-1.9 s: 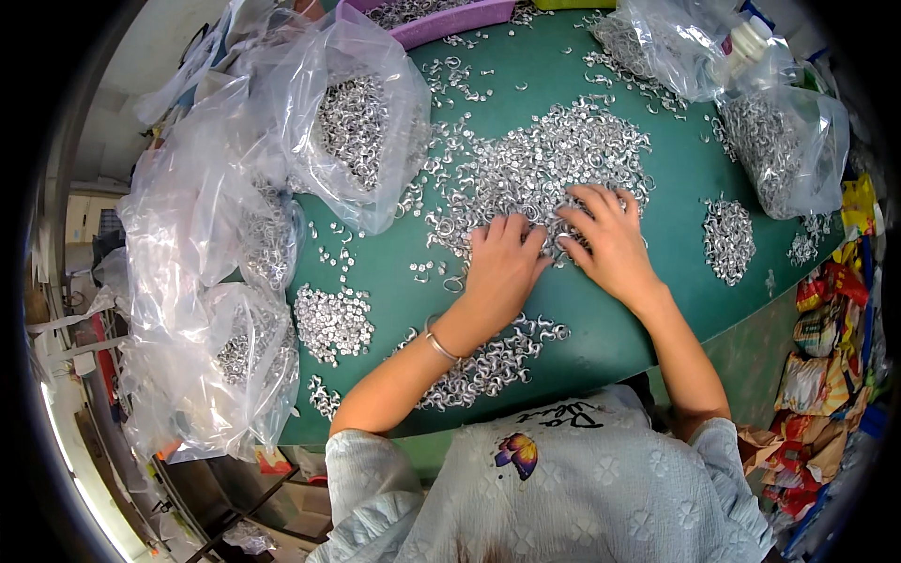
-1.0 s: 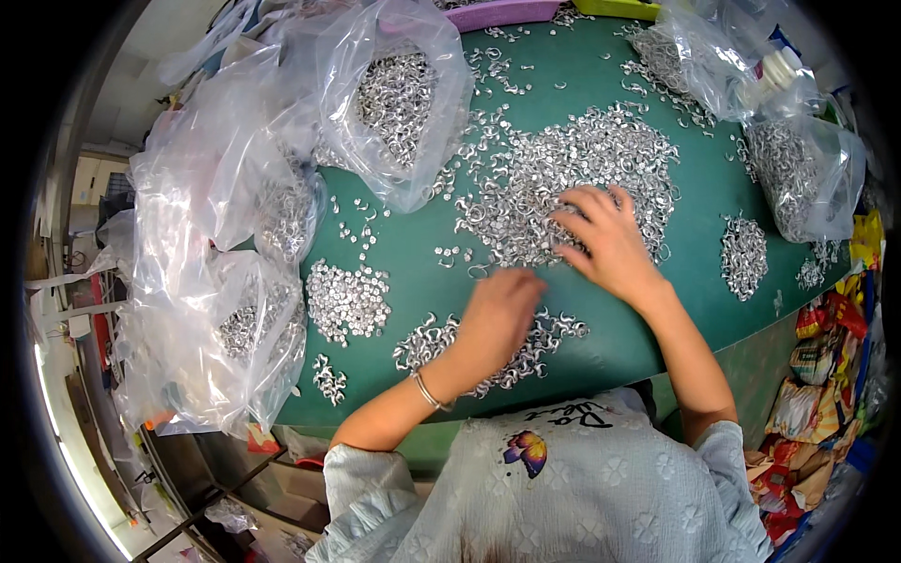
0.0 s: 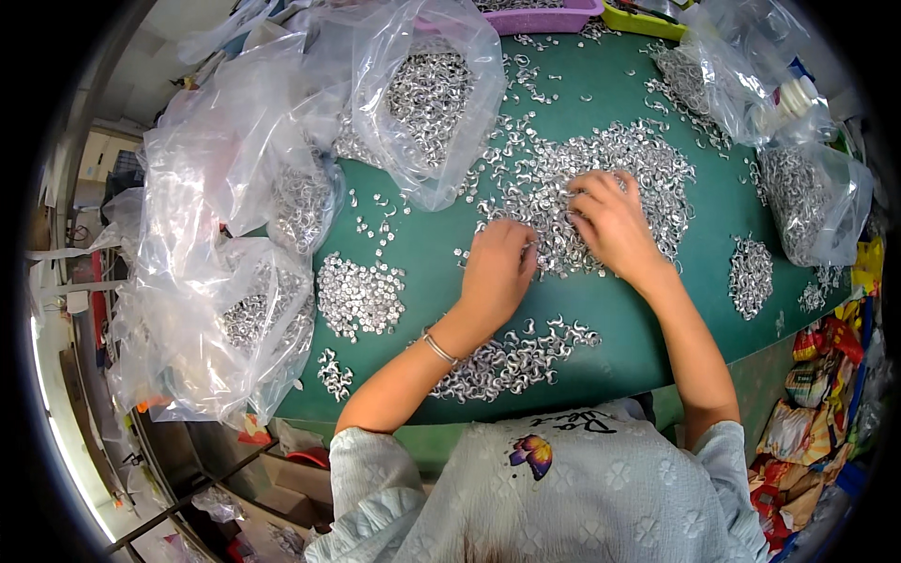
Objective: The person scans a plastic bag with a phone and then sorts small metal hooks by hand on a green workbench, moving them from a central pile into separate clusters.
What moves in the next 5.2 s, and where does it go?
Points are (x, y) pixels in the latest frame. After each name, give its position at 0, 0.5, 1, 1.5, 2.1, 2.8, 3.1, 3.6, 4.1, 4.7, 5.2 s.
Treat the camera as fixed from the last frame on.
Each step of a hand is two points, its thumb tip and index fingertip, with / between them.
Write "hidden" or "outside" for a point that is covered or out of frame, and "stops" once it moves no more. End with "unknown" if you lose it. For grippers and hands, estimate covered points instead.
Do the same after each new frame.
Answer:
left hand: (530, 249)/(532, 236) (553, 342)/(568, 325) (528, 321)/(536, 296) (502, 261)/(510, 234) (501, 218)/(500, 197) (563, 280)/(577, 234) (594, 239)/(610, 204) (623, 166)/(633, 137) (566, 225)/(605, 209) (593, 216)/(608, 190) (584, 252)/(599, 234)
right hand: (573, 219)/(567, 204) (548, 210)/(550, 199) (575, 321)/(568, 302) (564, 251)/(561, 241) (578, 218)/(578, 211) (592, 304)/(594, 290) (624, 246)/(653, 212) (660, 169)/(674, 152) (610, 261)/(603, 240) (622, 209)/(626, 197) (651, 248)/(652, 238)

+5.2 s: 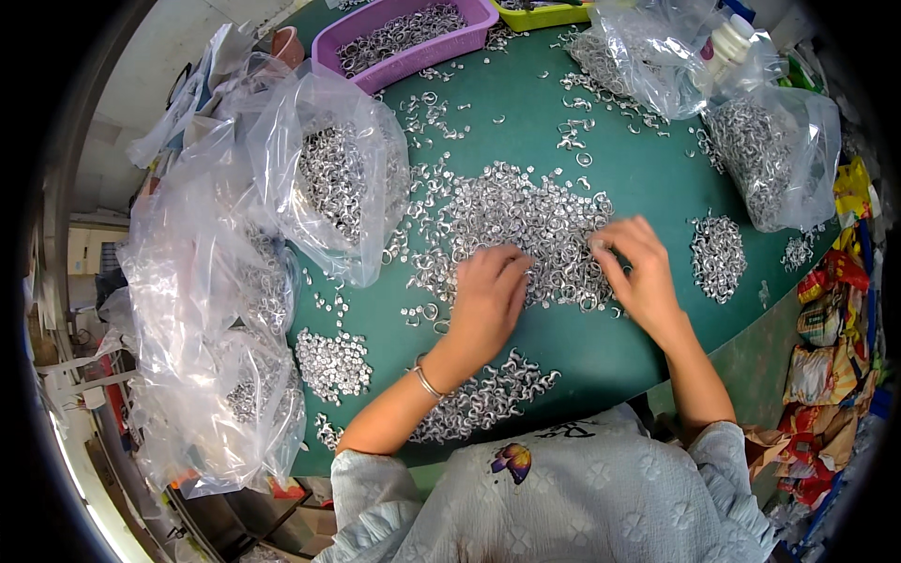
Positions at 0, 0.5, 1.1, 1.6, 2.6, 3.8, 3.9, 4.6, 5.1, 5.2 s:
left hand: (524, 282)/(534, 262) (564, 280)/(571, 263) (529, 358)/(551, 342) (556, 223)/(564, 215) (545, 368)/(555, 353) (486, 265)/(483, 254) (487, 264)/(484, 254) (495, 271)/(498, 240) (495, 271)/(493, 248) (506, 253)/(506, 233)
right hand: (594, 262)/(592, 251) (586, 261)/(586, 252) (562, 331)/(564, 322) (596, 260)/(599, 250) (583, 304)/(586, 300) (563, 229)/(562, 219) (566, 231)/(565, 223) (543, 339)/(547, 333) (530, 244)/(526, 235) (528, 250)/(524, 238)

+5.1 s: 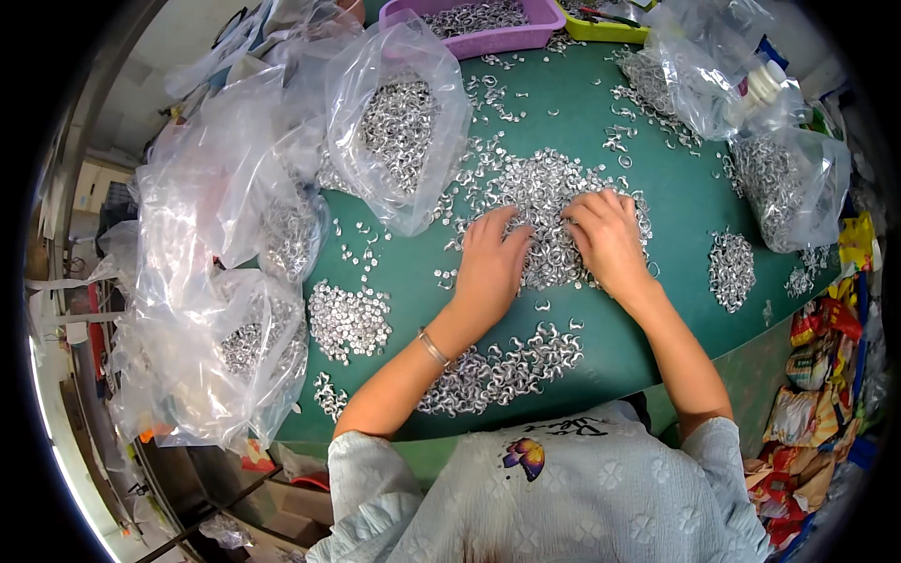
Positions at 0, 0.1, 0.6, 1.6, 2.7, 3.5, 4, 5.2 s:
left hand: (530, 248)/(532, 226) (543, 234)/(545, 215) (543, 230)/(546, 220) (507, 290)/(505, 257) (478, 275)/(475, 262) (526, 345)/(547, 326) (492, 209)/(502, 187) (492, 188)/(508, 171)
right hand: (567, 227)/(566, 218) (563, 234)/(561, 222) (577, 268)/(582, 252) (530, 280)/(520, 234) (546, 222)/(544, 200) (556, 211)/(550, 186) (544, 186)/(545, 170) (627, 128)/(635, 108)

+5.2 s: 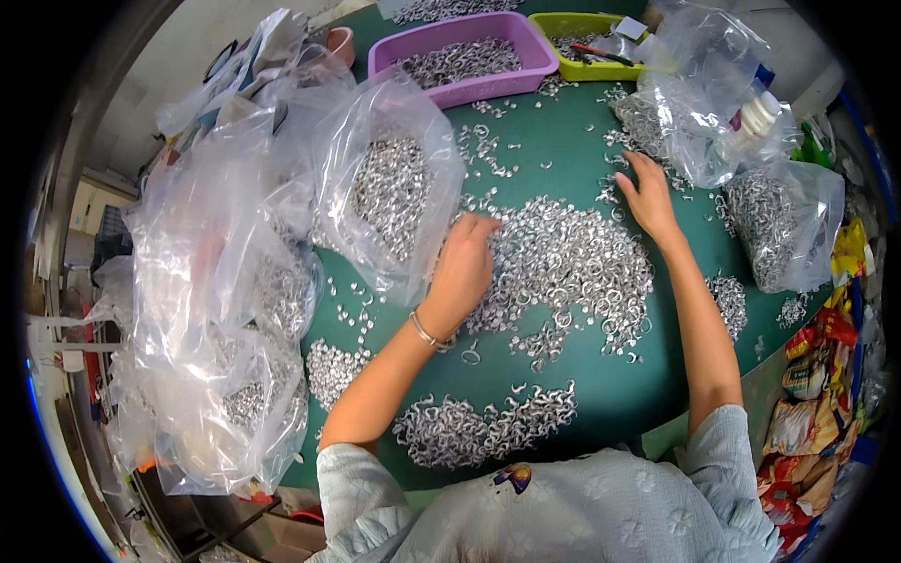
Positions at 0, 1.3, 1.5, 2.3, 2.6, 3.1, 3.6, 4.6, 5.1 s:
left hand: (484, 248)/(499, 231) (477, 138)/(459, 121) (484, 153)/(482, 128) (493, 151)/(493, 134) (462, 125)/(422, 122) (470, 124)/(452, 110) (519, 119)/(518, 102) (526, 233)/(541, 213) (539, 254)/(544, 222)
right hand: (617, 176)/(625, 154) (576, 125)/(582, 107) (554, 139)/(549, 121) (543, 141)/(535, 130) (589, 101)/(605, 87) (562, 113)/(568, 99) (546, 91)/(541, 71) (592, 186)/(561, 195) (555, 261)/(549, 225)

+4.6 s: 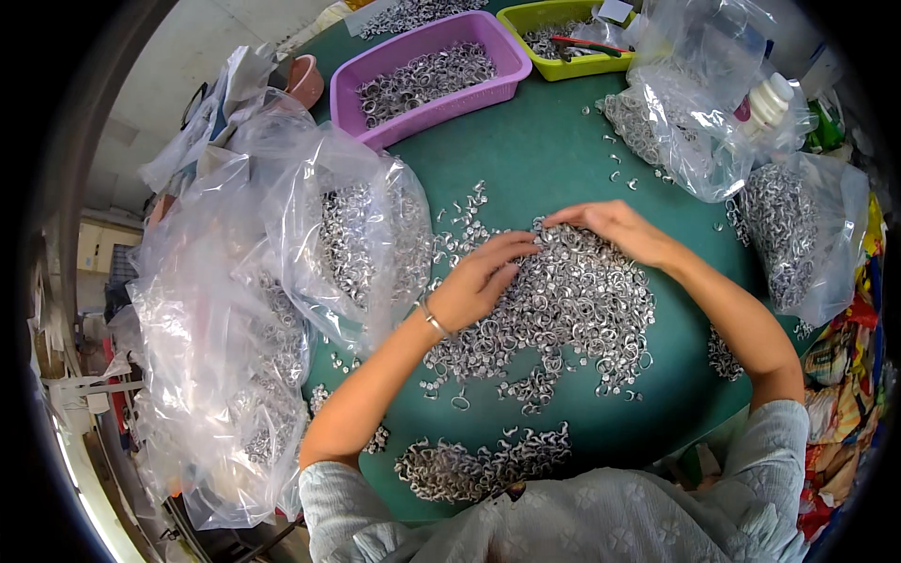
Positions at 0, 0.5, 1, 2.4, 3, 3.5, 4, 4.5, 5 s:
large pile of mixed silver metal parts: (549, 303) (546, 307) (535, 313) stops
left hand: (512, 267)/(528, 242) (527, 290)/(532, 253) (484, 317)/(481, 283) (500, 336)/(508, 326) (511, 302)/(514, 292) (525, 367)/(539, 347) (540, 423)/(552, 410) (494, 342)/(493, 318) (486, 336)/(480, 320)
right hand: (581, 210)/(550, 217) (544, 297)/(537, 255) (603, 315)/(599, 298) (585, 302)/(588, 289) (593, 280)/(594, 272) (600, 316)/(595, 311) (612, 345)/(612, 337) (538, 354)/(524, 322) (521, 338)/(522, 326)

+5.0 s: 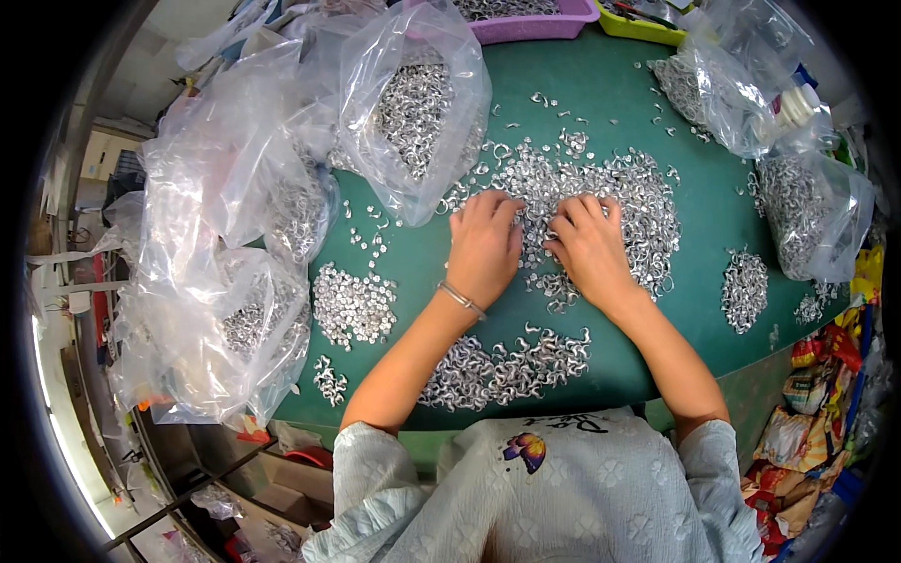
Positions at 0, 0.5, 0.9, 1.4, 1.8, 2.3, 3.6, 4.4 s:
left hand: (518, 233)/(517, 213) (538, 218)/(535, 204) (535, 203)/(532, 197) (543, 283)/(554, 272) (553, 295)/(559, 280) (558, 218)/(558, 208) (545, 321)/(555, 300) (524, 276)/(529, 262)
right hand: (552, 241)/(556, 228) (619, 210)/(621, 205) (616, 243)/(616, 240) (597, 215)/(600, 209) (628, 215)/(621, 204) (625, 207)/(623, 199) (593, 323)/(592, 310) (612, 279)/(616, 268)

